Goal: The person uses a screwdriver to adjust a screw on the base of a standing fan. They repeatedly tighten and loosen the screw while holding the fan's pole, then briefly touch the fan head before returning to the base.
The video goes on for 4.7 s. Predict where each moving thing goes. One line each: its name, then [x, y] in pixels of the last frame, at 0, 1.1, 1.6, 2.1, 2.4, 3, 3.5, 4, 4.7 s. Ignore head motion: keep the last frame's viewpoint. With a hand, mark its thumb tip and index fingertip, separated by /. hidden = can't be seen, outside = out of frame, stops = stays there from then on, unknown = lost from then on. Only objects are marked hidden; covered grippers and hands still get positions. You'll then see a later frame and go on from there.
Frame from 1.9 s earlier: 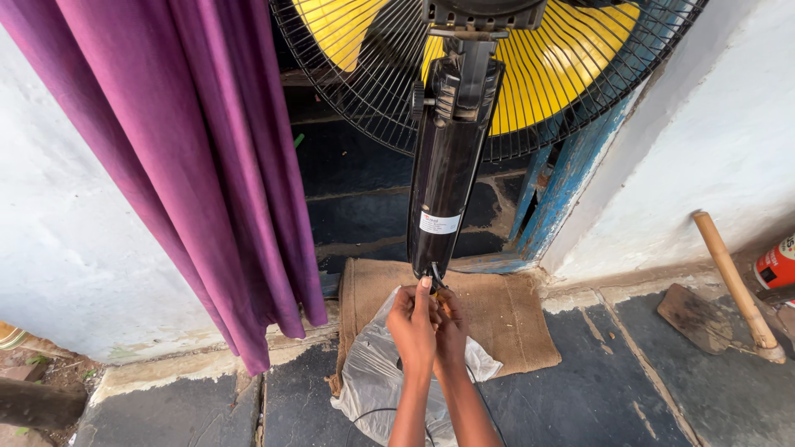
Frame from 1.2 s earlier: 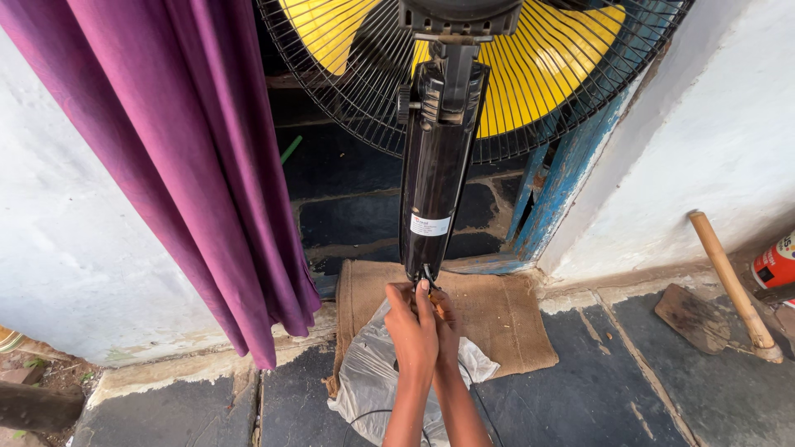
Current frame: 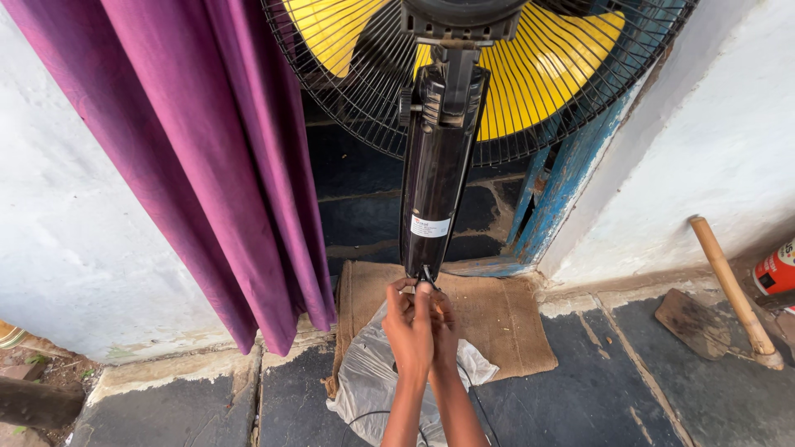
left hand: [424, 286]/[418, 285] [426, 291]/[410, 285] [412, 281]/[412, 284] [412, 277]/[422, 301] [422, 283]/[414, 282] [419, 279]/[415, 308] [431, 296]/[409, 277] [417, 286]/[415, 293] [429, 292]/[415, 280]

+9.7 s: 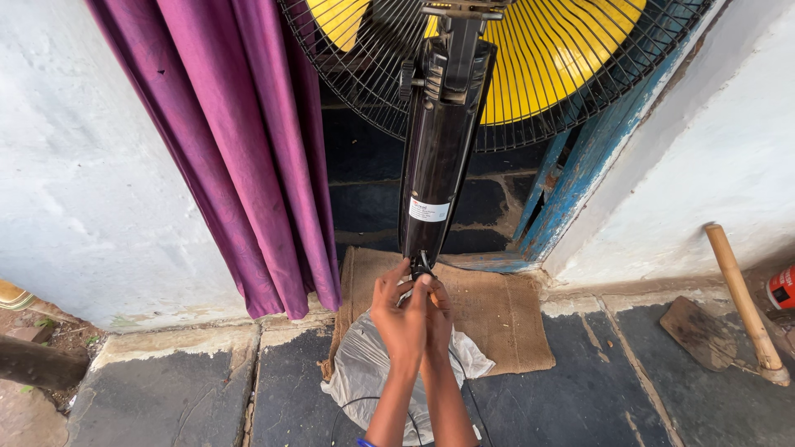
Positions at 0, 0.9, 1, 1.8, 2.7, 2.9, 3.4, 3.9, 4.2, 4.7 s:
yellow-handled screwdriver: [434, 298] hidden hidden hidden [434, 303] [432, 310] [435, 303] [451, 307] [448, 287] [442, 293]
left hand: [425, 282]/[409, 265] [412, 274]/[400, 271] [411, 275]/[409, 279] [406, 272]/[429, 286] [408, 275]/[411, 276] [408, 277]/[410, 276] [415, 271]/[401, 266] [408, 277]/[405, 268] [407, 281]/[405, 274] [408, 278]/[411, 271]
right hand: [419, 290]/[417, 279] [419, 293]/[419, 285] [426, 285]/[424, 278] [426, 292]/[421, 287] [425, 291]/[418, 283] [418, 300]/[422, 290] [430, 307]/[430, 303] [440, 294]/[433, 293] [413, 280]/[428, 276] [425, 279]/[427, 284]

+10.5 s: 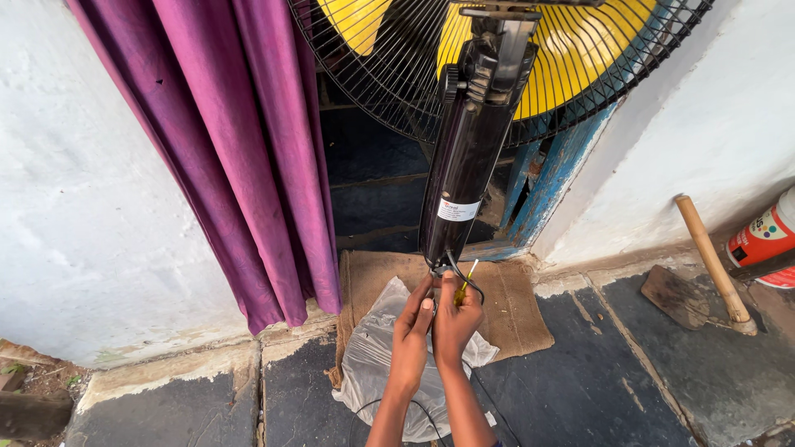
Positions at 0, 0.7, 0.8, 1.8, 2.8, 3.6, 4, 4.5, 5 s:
small black locking knob: [445, 271] [439, 266] [440, 269] [439, 269] [442, 270] [428, 268] stops
left hand: [428, 301]/[429, 280] [418, 286]/[433, 273] [418, 281]/[433, 271] [413, 281]/[430, 273] [413, 283]/[429, 273] [410, 279]/[427, 271] [408, 279]/[427, 269] [403, 278]/[428, 271] [405, 274]/[399, 260]
right hand: [449, 276]/[442, 282] [442, 271]/[438, 281] [449, 270]/[437, 285] [452, 271]/[442, 288] [448, 290]/[441, 308] [430, 283]/[444, 265] [446, 272]/[445, 273] [432, 272]/[447, 269] [426, 272]/[444, 272]

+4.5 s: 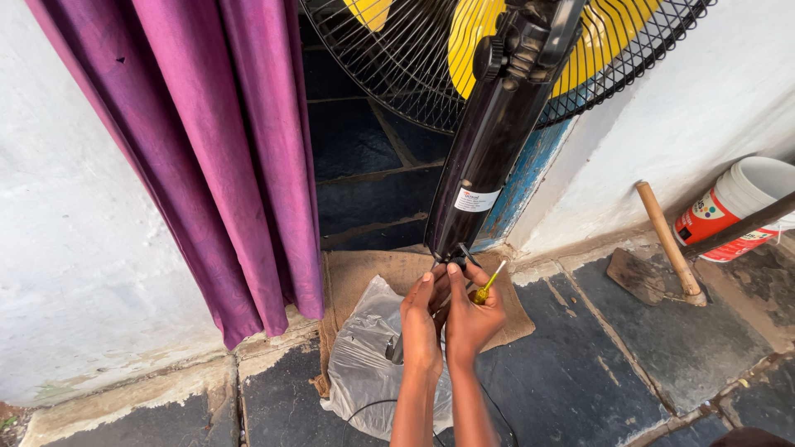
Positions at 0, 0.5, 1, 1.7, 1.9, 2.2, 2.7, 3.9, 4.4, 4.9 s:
yellow-handled screwdriver: [486, 288] [481, 287] [480, 288] [481, 287] [474, 278] [465, 270] [469, 280] [472, 279] [458, 273] [463, 275]
left hand: [426, 276]/[448, 267] [426, 273]/[414, 258] [463, 226]/[436, 196] stops
right hand: [453, 267]/[466, 263] [446, 268]/[464, 267] [451, 262]/[453, 265] [453, 260]/[453, 275] [450, 264]/[456, 278] [447, 267]/[461, 279] [445, 272]/[457, 280] [446, 275]/[464, 286] [446, 268]/[453, 281] [450, 266]/[438, 288]

